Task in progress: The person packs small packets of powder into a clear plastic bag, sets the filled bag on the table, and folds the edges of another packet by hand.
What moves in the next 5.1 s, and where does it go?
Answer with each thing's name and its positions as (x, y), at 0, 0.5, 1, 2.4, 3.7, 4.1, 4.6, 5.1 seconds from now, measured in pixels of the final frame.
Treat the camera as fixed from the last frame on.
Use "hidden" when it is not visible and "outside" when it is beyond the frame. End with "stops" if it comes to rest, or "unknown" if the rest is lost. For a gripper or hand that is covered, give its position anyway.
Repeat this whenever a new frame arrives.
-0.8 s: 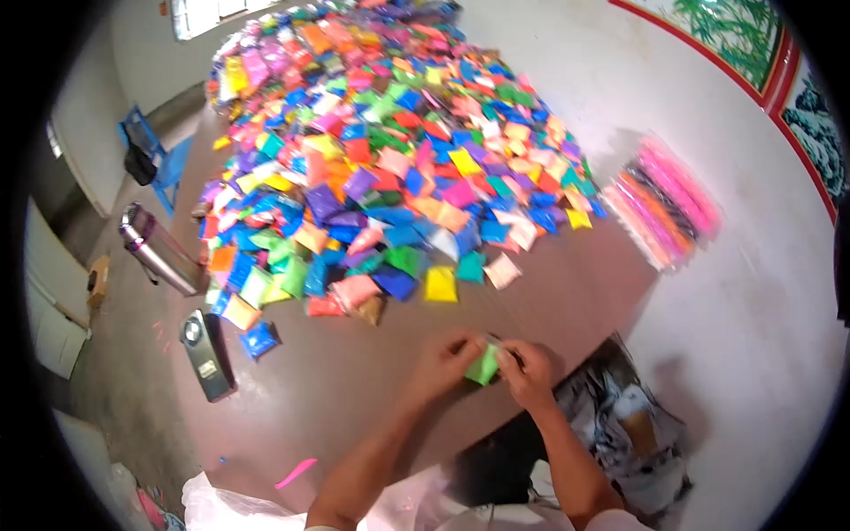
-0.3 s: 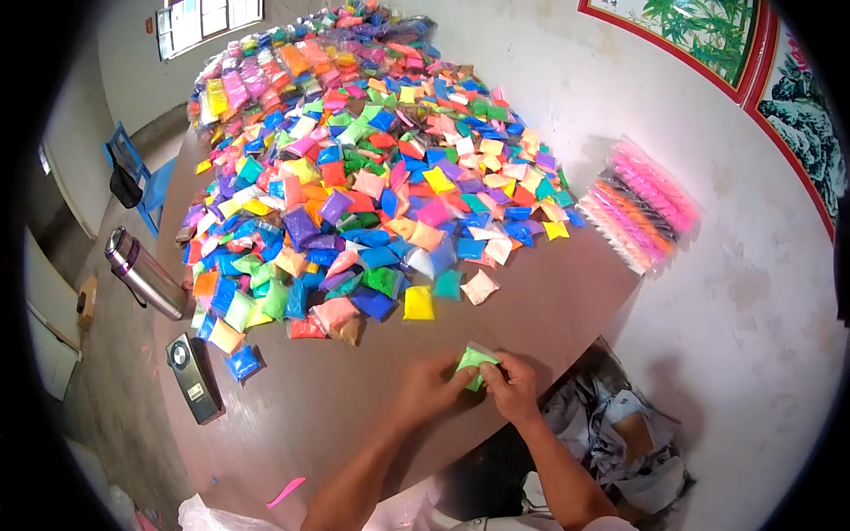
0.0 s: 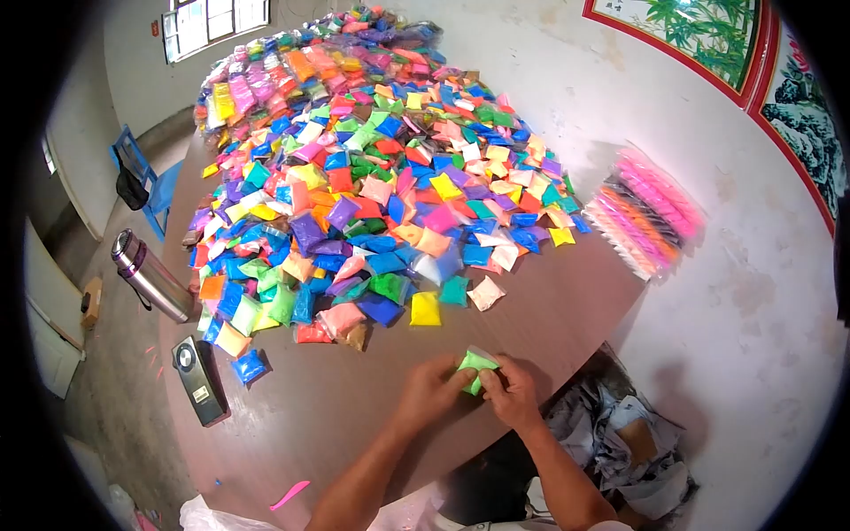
light green powder packet: (477, 369) (482, 365) (484, 363) (469, 386) (483, 369) (476, 380) stops

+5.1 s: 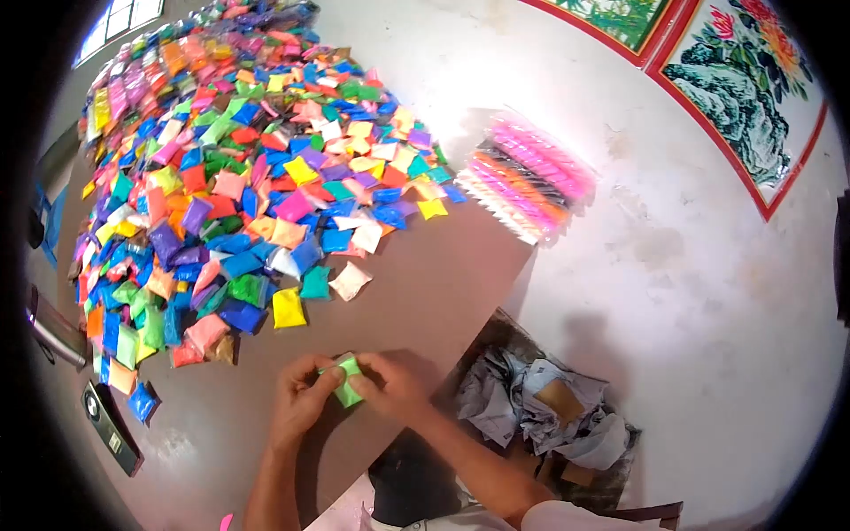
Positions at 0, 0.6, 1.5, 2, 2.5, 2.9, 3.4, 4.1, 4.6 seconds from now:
light green powder packet: (348, 381) (342, 384) (348, 378) (362, 385) (365, 387) (352, 377) (346, 370) (353, 356) (359, 354)

